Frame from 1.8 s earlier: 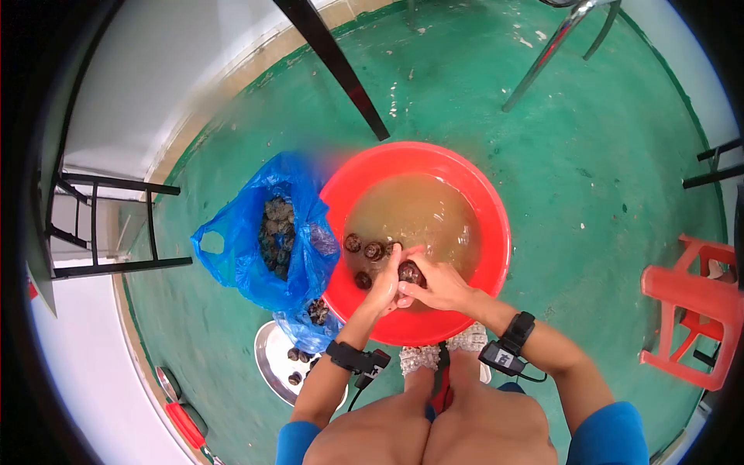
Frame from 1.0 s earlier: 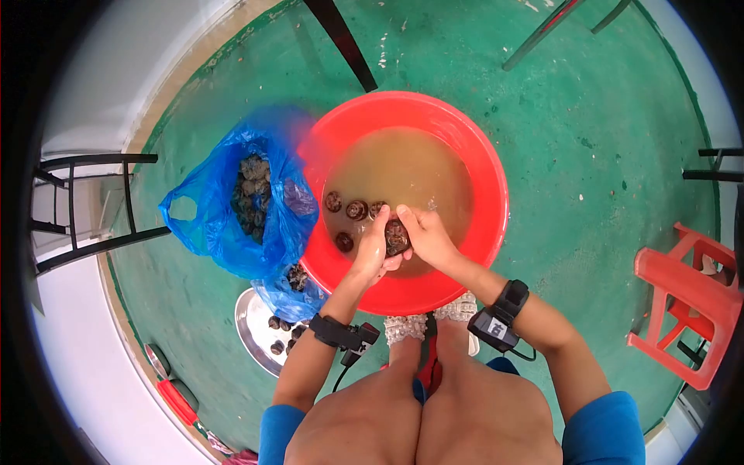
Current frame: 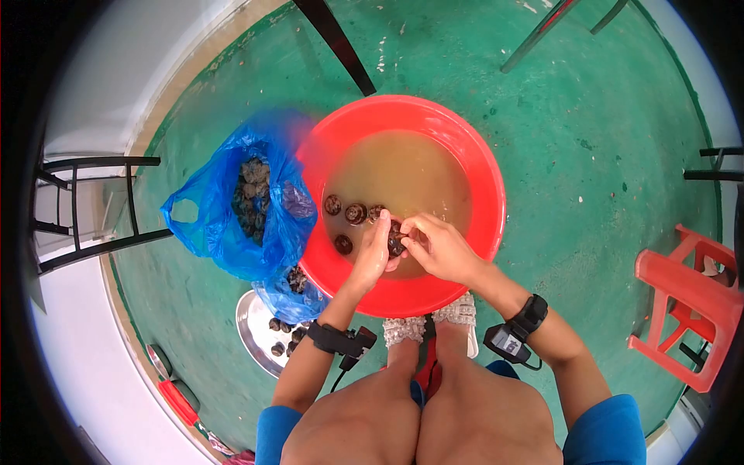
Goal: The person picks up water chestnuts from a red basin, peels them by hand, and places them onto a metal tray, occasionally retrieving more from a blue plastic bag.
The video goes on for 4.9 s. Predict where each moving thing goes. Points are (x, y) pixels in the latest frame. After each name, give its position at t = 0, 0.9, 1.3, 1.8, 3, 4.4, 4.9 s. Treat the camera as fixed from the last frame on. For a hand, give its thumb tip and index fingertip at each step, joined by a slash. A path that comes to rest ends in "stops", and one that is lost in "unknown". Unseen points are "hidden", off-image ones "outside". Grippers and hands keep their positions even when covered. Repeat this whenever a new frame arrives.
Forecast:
dark brown water chestnut: (395, 239) (390, 241) (390, 237) (385, 237) (391, 239) (397, 238) (372, 231)
left hand: (381, 210)/(404, 229) (384, 215)/(397, 239) (379, 209)/(387, 228) (373, 210)/(398, 234) (379, 218)/(389, 228) (383, 219)/(392, 226) (365, 211)/(379, 215)
right hand: (409, 242)/(411, 234) (403, 241)/(408, 234) (399, 252)/(403, 247) (409, 233)/(412, 230) (404, 243)/(405, 239) (406, 251)/(414, 253) (408, 235)/(411, 241)

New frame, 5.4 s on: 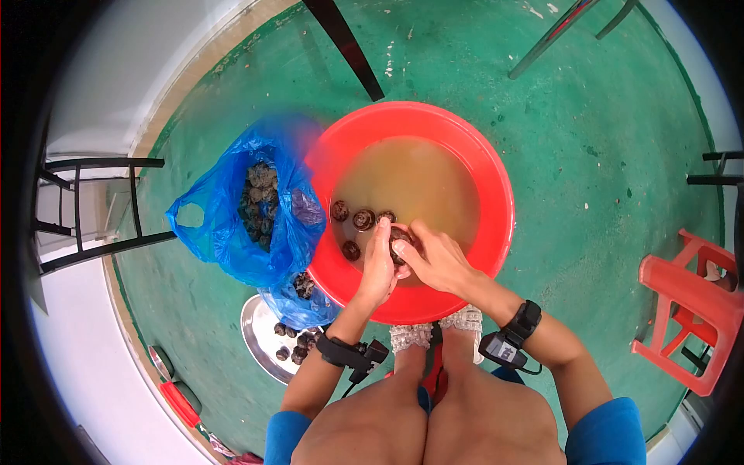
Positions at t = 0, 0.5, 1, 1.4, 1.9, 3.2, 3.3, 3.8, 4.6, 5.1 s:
dark brown water chestnut: (400, 244) (402, 253) (395, 247) (397, 252) (380, 244) (399, 231) (402, 234) (405, 232) (394, 232) (393, 229)
left hand: (387, 223)/(401, 232) (386, 230)/(404, 240) (385, 227)/(399, 236) (385, 229)/(404, 243) (373, 227)/(381, 237) (382, 212)/(405, 214) (388, 213)/(407, 209) (385, 212)/(414, 228) (374, 213)/(393, 212) (388, 229)/(395, 214)
right hand: (401, 242)/(412, 239) (411, 239)/(409, 234) (397, 257)/(416, 264) (400, 256)/(412, 268) (443, 214)/(448, 209) (390, 249)/(393, 216) (390, 250)/(395, 220) (394, 237)/(399, 221) (398, 223)/(389, 226) (402, 216)/(397, 217)

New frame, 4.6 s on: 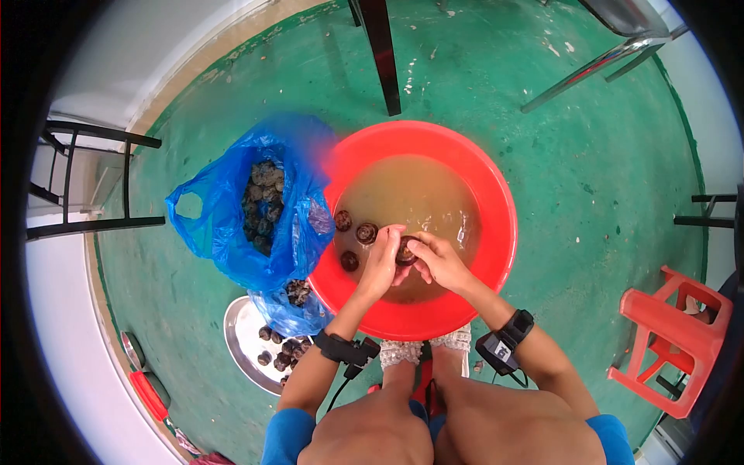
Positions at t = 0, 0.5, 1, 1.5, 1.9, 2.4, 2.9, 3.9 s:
dark brown water chestnut: (406, 250) (406, 248) (407, 244) (414, 240) (411, 245) (410, 248) (424, 237) hidden
left hand: (389, 230)/(405, 231) (402, 247)/(409, 233) (403, 242)/(405, 226) (409, 245)/(408, 240) (405, 245)/(405, 242) (404, 249)/(402, 247) (402, 244)/(399, 245) (398, 261)/(401, 261)
right hand: (412, 242)/(401, 244) (418, 236)/(409, 236) (418, 234)/(405, 240) (421, 234)/(418, 233) (421, 234)/(411, 239) (413, 236)/(405, 244) (438, 228)/(428, 230) (401, 263)/(397, 266)

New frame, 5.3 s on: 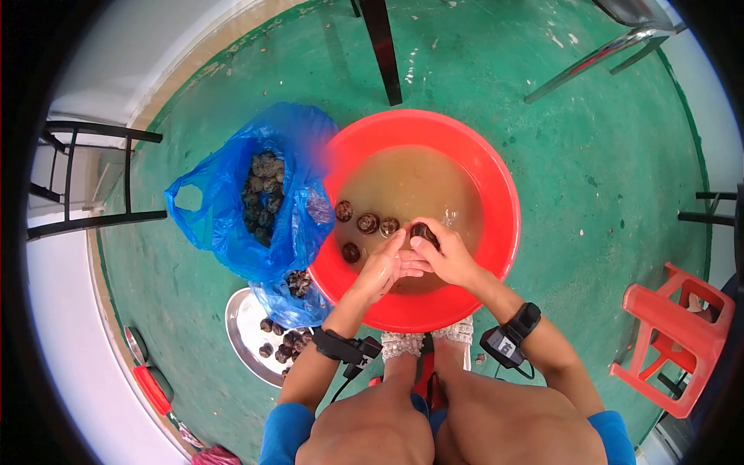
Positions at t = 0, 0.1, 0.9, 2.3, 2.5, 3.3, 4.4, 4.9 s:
dark brown water chestnut: (423, 237) (422, 237) (421, 244) (422, 235) (421, 238) (394, 256) hidden hidden
dark brown water chestnut: (351, 252) (351, 252) (351, 252) (351, 252) (351, 252) (351, 252) hidden (368, 246)
left hand: (403, 230)/(419, 234) (406, 230)/(423, 232) (410, 234)/(420, 235) (420, 239)/(421, 219) (414, 238)/(420, 220) (386, 244)/(401, 237) (342, 263)/(337, 251) (376, 263)/(368, 252)
right hand: (416, 242)/(414, 225) (419, 237)/(414, 226) (418, 232)/(424, 234) (432, 220)/(430, 257) (436, 223)/(435, 261) (404, 260)/(404, 252) (436, 248)/(447, 249) (426, 253)/(431, 251)

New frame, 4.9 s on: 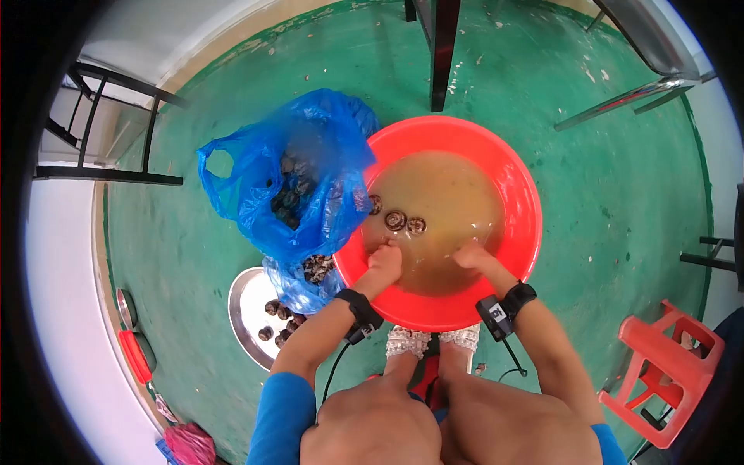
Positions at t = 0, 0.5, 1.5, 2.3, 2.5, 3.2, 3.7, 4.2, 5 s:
dark brown water chestnut: (389, 243) (424, 254) (407, 257) (424, 253) (424, 250) (405, 259) (413, 254) (412, 260) (422, 259)
left hand: (395, 261)/(388, 248) (412, 221)/(433, 247) (402, 244)/(413, 251) (415, 241)/(430, 236) (406, 230)/(416, 225) (400, 243)/(409, 249) (412, 242)/(421, 248) (407, 238)/(418, 255) (417, 230)/(431, 260)
right hand: (447, 257)/(451, 256) (419, 261)/(425, 245) (454, 245)/(457, 245) (431, 235)/(426, 241) (416, 247)/(417, 241) (474, 236)/(478, 237) (453, 241)/(452, 241) (413, 252)/(414, 242) (424, 244)/(423, 253)

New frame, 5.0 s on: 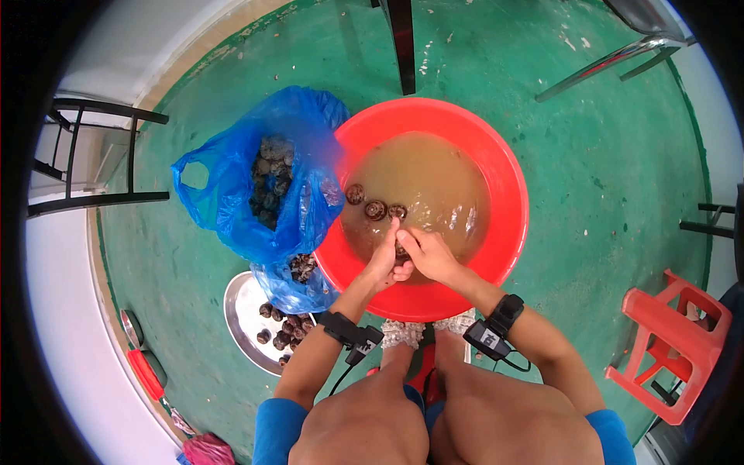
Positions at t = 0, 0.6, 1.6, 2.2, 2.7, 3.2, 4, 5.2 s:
left hand: (394, 219)/(412, 249) (399, 239)/(408, 246) (391, 230)/(401, 240) (391, 213)/(414, 243) (391, 215)/(416, 245) (389, 238)/(396, 247) (378, 235)/(397, 237) (400, 218)/(419, 219)
right hand: (402, 233)/(403, 242) (402, 240)/(398, 249) (401, 237)/(396, 240) (396, 255)/(396, 230) (409, 227)/(400, 235) (426, 241)/(426, 242) (382, 261)/(379, 258) (408, 247)/(413, 229)

